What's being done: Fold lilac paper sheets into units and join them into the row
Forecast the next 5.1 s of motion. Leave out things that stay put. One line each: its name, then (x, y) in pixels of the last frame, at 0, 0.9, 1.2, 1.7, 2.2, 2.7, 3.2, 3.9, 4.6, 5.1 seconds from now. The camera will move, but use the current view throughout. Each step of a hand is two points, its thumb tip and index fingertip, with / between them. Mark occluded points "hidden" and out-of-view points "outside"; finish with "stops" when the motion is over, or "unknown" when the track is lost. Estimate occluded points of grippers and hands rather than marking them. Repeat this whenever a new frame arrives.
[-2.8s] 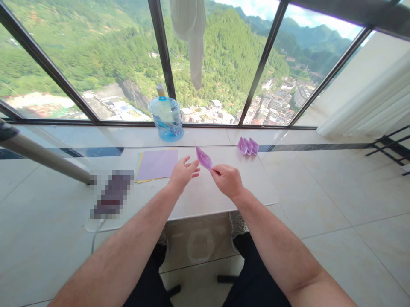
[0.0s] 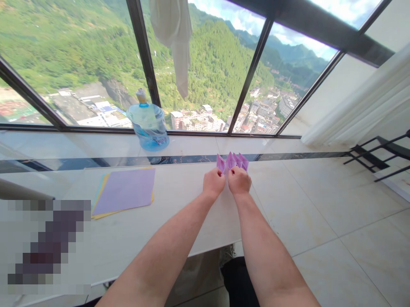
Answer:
left hand: (222, 175)/(223, 177) (225, 175)/(224, 172) (218, 182)/(218, 184) (149, 205)/(153, 207) (138, 211)/(138, 206) (140, 211)/(138, 206) (142, 211)/(138, 207) (141, 211)/(137, 208) (141, 211)/(138, 207) (135, 205)/(135, 199)
right hand: (233, 171)/(230, 173) (233, 171)/(232, 170) (225, 170)/(224, 172) (162, 201)/(164, 206) (145, 183)/(151, 175) (145, 184)/(148, 177) (147, 184)/(146, 173) (146, 184)/(143, 173) (145, 183)/(141, 172) (151, 178)/(151, 176)

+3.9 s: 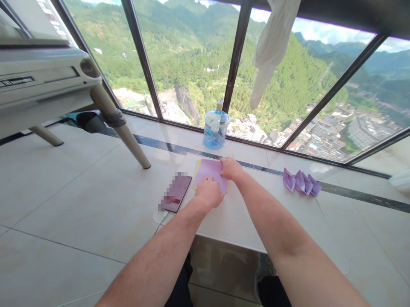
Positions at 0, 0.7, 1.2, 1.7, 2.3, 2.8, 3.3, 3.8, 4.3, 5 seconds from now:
lilac paper sheet: (211, 173) (211, 173) (217, 171) (257, 192) (271, 186) (262, 184) (262, 185) (259, 185) (271, 176) (271, 173)
lilac paper sheet: hidden hidden hidden hidden hidden (261, 175) (262, 176) (251, 177) (229, 169) (216, 172)
left hand: (223, 192)/(217, 189) (223, 192)/(217, 189) (222, 186)/(218, 182) (243, 189)/(239, 186) (262, 191)/(258, 184) (252, 182)/(245, 185) (255, 184)/(245, 187) (249, 185)/(241, 181) (224, 174)/(222, 172) (207, 176)/(206, 174)
right hand: (222, 174)/(221, 164) (222, 172)/(221, 163) (230, 170)/(229, 169) (279, 202)/(277, 180) (282, 195)/(274, 194) (278, 191)/(275, 193) (275, 192)/(277, 198) (277, 188)/(272, 190) (292, 182)/(291, 190) (292, 184)/(290, 190)

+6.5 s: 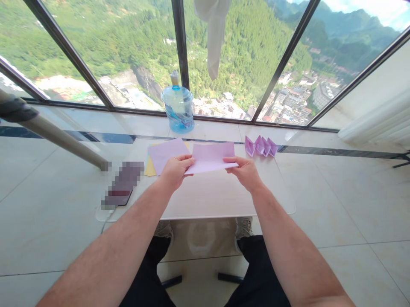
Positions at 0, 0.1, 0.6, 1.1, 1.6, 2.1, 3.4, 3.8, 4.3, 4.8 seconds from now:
lilac paper sheet: (212, 158) (215, 153) (213, 154) (212, 156) (212, 157) (212, 157) (219, 195) (215, 183) (215, 184) (217, 178)
left hand: (197, 161)/(196, 158) (196, 162)/(194, 149) (200, 157)/(194, 158) (197, 156)/(190, 151) (197, 156)/(191, 153) (196, 156)/(191, 153) (212, 175)/(217, 164) (213, 161)/(208, 164) (210, 158)/(207, 163) (215, 164)/(212, 171)
right hand: (224, 167)/(223, 161) (226, 160)/(225, 160) (224, 161)/(224, 162) (226, 161)/(229, 165) (226, 161)/(229, 165) (226, 161)/(229, 165) (213, 171)/(216, 173) (220, 161)/(223, 166) (221, 161)/(224, 166) (225, 157)/(228, 163)

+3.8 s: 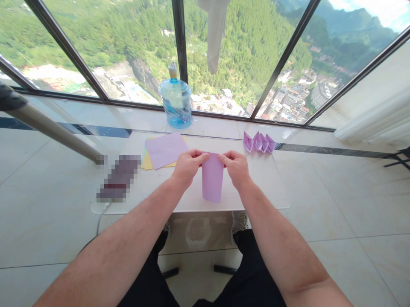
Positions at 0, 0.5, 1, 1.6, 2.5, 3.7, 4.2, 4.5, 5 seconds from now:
lilac paper sheet: (213, 177) (212, 178) (215, 172) (218, 169) (214, 174) stops
left hand: (211, 155)/(206, 158) (208, 152)/(205, 157) (213, 158)/(210, 165) (214, 169)/(210, 171) (208, 168)/(204, 173) (209, 175)/(213, 170) (209, 174)/(212, 170) (209, 174)/(212, 170) (211, 174)/(215, 171)
right hand: (218, 156)/(221, 160) (219, 155)/(221, 161) (224, 152)/(226, 157) (230, 149)/(232, 155) (222, 158)/(223, 162) (219, 167)/(218, 168) (220, 175)/(213, 175) (221, 176)/(213, 175) (223, 178)/(213, 174)

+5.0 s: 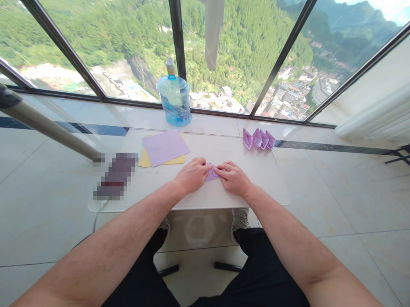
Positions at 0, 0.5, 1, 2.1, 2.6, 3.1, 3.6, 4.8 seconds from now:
right hand: (221, 175)/(211, 171) (221, 175)/(212, 171) (221, 175)/(212, 171) (220, 175)/(214, 167) (220, 174)/(214, 170) (220, 174)/(215, 170) (220, 173)/(214, 169) (224, 176)/(220, 167)

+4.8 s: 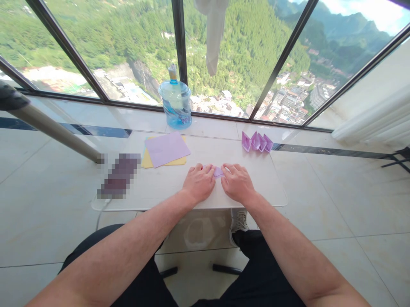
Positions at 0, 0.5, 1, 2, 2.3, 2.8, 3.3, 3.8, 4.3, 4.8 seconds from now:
lilac paper sheet: (218, 172) (215, 172) (219, 173) (216, 168) (215, 167) (215, 168) (214, 168) (213, 168) (209, 167) (215, 169)
left hand: (214, 177)/(216, 169) (216, 179)/(215, 169) (217, 181)/(216, 173) (210, 177)/(213, 170) (209, 176)/(214, 169) (209, 176)/(214, 168) (209, 176)/(213, 168) (207, 177)/(213, 168) (207, 175)/(199, 164) (208, 176)/(211, 170)
right hand: (223, 177)/(220, 168) (219, 178)/(213, 168) (228, 170)/(224, 163) (227, 180)/(220, 178) (224, 180)/(215, 172) (223, 179)/(215, 172) (223, 180)/(215, 172) (213, 174)/(212, 167) (212, 177)/(211, 165) (218, 180)/(214, 168)

